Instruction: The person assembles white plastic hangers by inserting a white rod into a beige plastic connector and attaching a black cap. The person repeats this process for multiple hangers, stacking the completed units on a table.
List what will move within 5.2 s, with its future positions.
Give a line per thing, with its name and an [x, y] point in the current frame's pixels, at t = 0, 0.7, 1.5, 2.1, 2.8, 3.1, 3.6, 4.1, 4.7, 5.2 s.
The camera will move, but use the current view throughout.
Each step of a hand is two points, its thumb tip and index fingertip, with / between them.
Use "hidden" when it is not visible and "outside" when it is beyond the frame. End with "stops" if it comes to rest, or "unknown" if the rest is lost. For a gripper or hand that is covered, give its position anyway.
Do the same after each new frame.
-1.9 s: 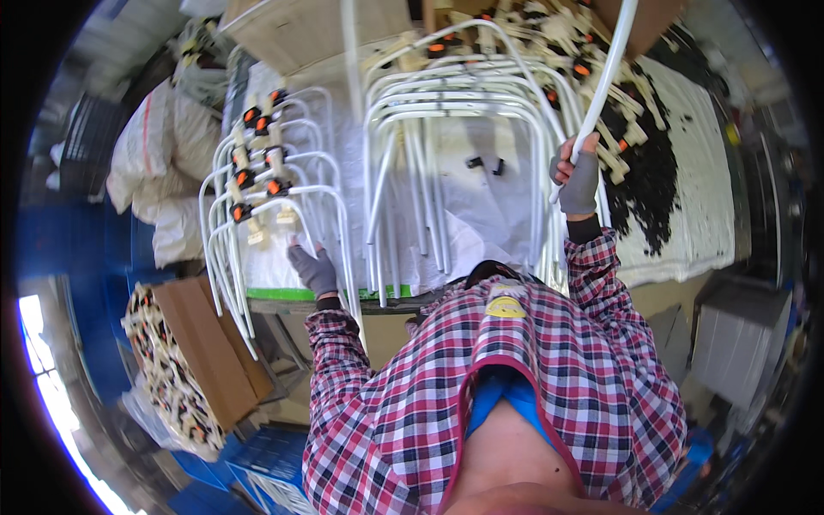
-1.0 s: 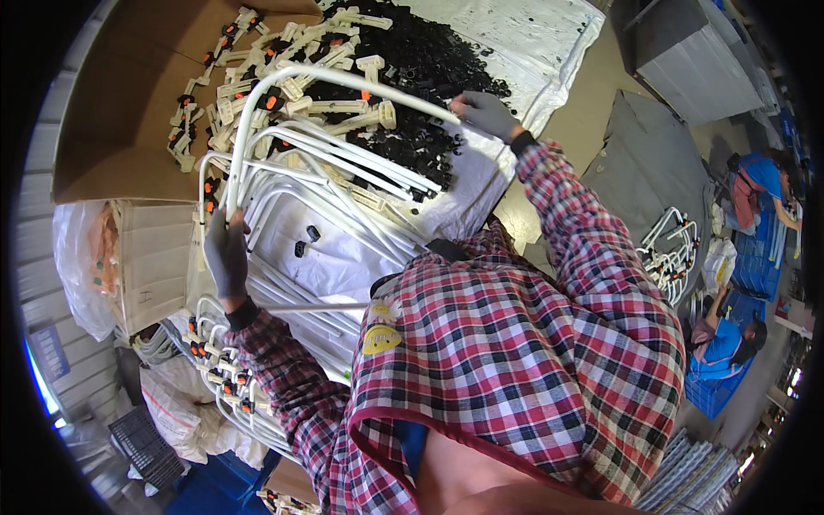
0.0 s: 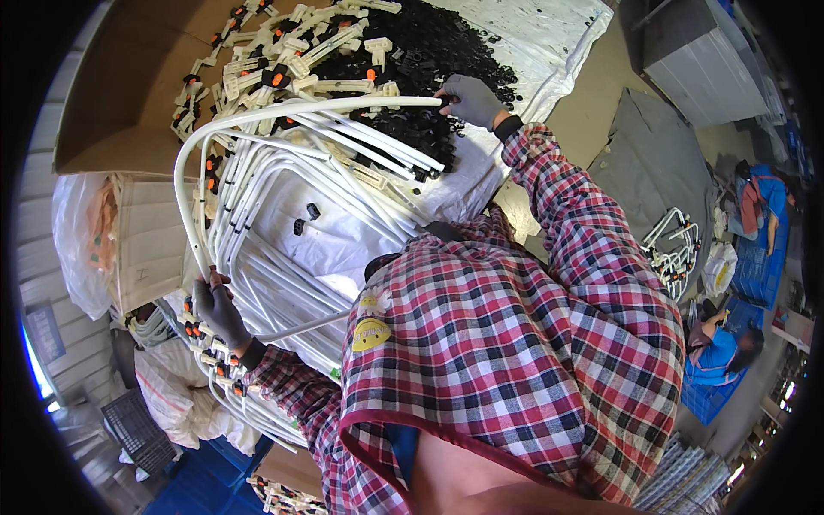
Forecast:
white U-shaped rod: [196, 245] [197, 266] [227, 203] [248, 185] [235, 235] [228, 277] [220, 236] [220, 239] [310, 151] [221, 225]
beige connector with orange button: [369, 95] [369, 95] [369, 95] [369, 95] [369, 95] [371, 70] [491, 78] [488, 87] [339, 114] [226, 257]
small black cap: [447, 100] [488, 127] [416, 84] [332, 41] hidden hidden hidden hidden hidden hidden
left hand: [211, 273]/[216, 268] [229, 285]/[231, 285] [258, 233]/[229, 217] [278, 207]/[245, 186] [248, 258]/[243, 250] [240, 301]/[243, 295] [230, 264]/[236, 255] [231, 268]/[234, 259] [353, 146]/[333, 139] [240, 257]/[235, 254]
right hand: [443, 111]/[438, 97] [490, 142]/[477, 141] [403, 98]/[408, 75] [337, 59]/[343, 62] [391, 75]/[388, 53] [405, 69]/[410, 60] [491, 49]/[477, 59] [474, 53]/[455, 68] [346, 122]/[307, 90] [481, 84]/[466, 73]

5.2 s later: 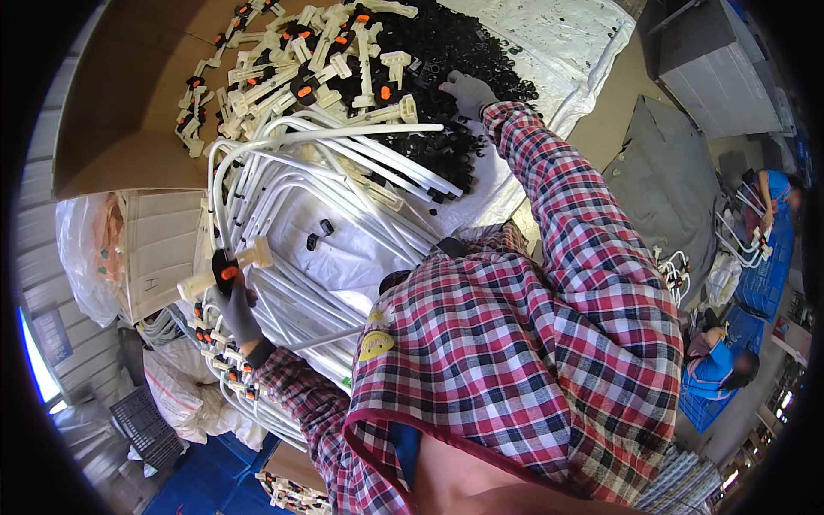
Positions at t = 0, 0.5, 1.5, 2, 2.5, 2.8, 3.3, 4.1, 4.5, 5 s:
white U-shaped rod: [219, 242] [219, 259] [250, 195] [358, 121] [354, 120] [348, 124] [320, 198] [323, 170] [218, 130] [262, 387]
beige connector with orange button: [225, 272] [224, 289] [239, 232] [335, 165] [333, 159] [318, 172] [325, 180] [324, 156] [219, 129] [264, 407]
small black cap: hidden [440, 111] [395, 97] [351, 138] [346, 138] [342, 142] [348, 131] [356, 119] hidden hidden
left hand: [237, 270]/[232, 267] [234, 289]/[232, 287] [253, 236]/[255, 224] [347, 175]/[337, 134] [336, 176]/[328, 132] [318, 173]/[326, 134] [332, 170]/[343, 135] [322, 218]/[303, 189] [269, 360]/[239, 396] [328, 393]/[314, 393]
right hand: [456, 101]/[442, 91] [437, 109]/[436, 102] [380, 113]/[392, 105] [388, 124]/[375, 89] [473, 151]/[477, 145] [438, 134]/[432, 127] [368, 135]/[349, 127] [459, 89]/[462, 67] [430, 120]/[440, 138] [387, 282]/[385, 273]

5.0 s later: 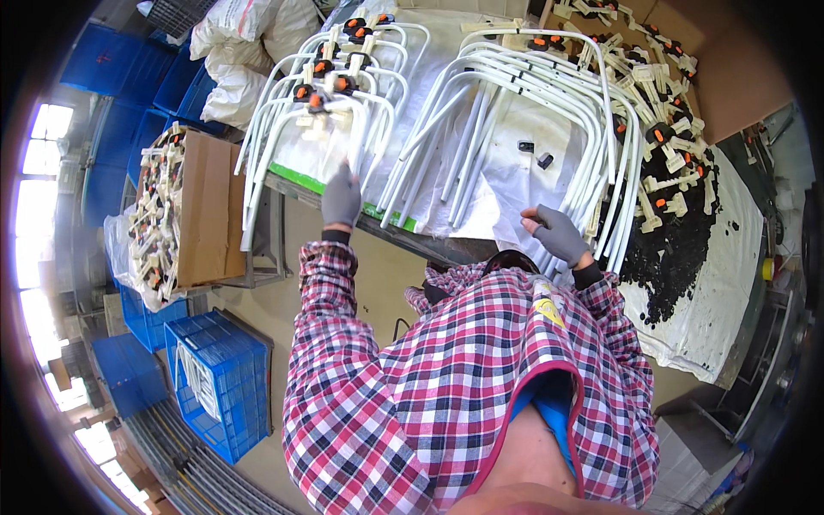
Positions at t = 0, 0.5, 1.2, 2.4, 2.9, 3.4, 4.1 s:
white U-shaped rod: [337, 98] [338, 142] [348, 115] hidden hidden hidden hidden
beige connector with orange button: [317, 106] [316, 133] [326, 107] hidden hidden hidden hidden
white U-shaped rod: [525, 32] [525, 32] [497, 6] outside [329, 27] outside outside
left hand: [355, 176]/[347, 159] [309, 140]/[299, 149] [323, 108]/[316, 116] outside/[460, 6] [331, 45]/[332, 54] outside/[402, 9] [450, 5]/[442, 7]
right hand: [523, 222]/[523, 215] [552, 222]/[553, 220] [586, 119]/[582, 142] [629, 161]/[620, 163] [602, 152]/[613, 153] [606, 138]/[614, 141] [611, 145]/[605, 148]

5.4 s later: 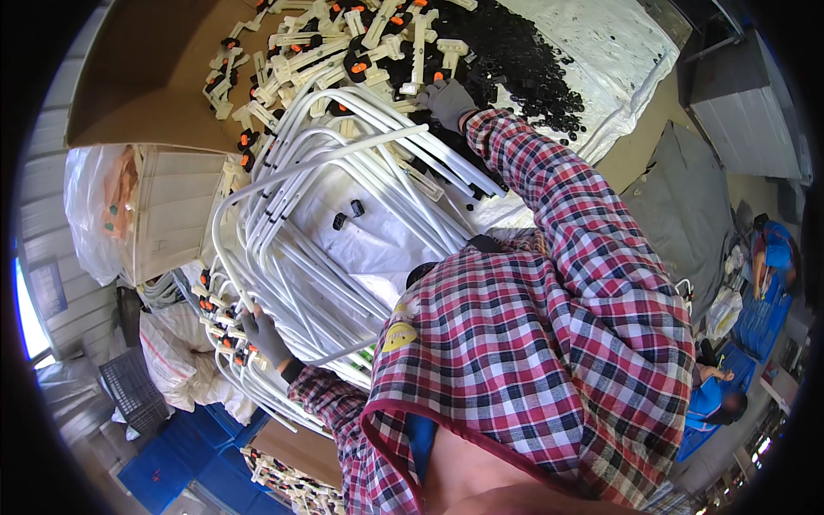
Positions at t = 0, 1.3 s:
white U-shaped rod: [237, 286] [286, 156]
beige connector with orange button: [418, 103] [397, 67]
left hand: [255, 307]/[254, 303] [288, 186]/[272, 158]
right hand: [430, 108]/[424, 98] [383, 53]/[375, 52]

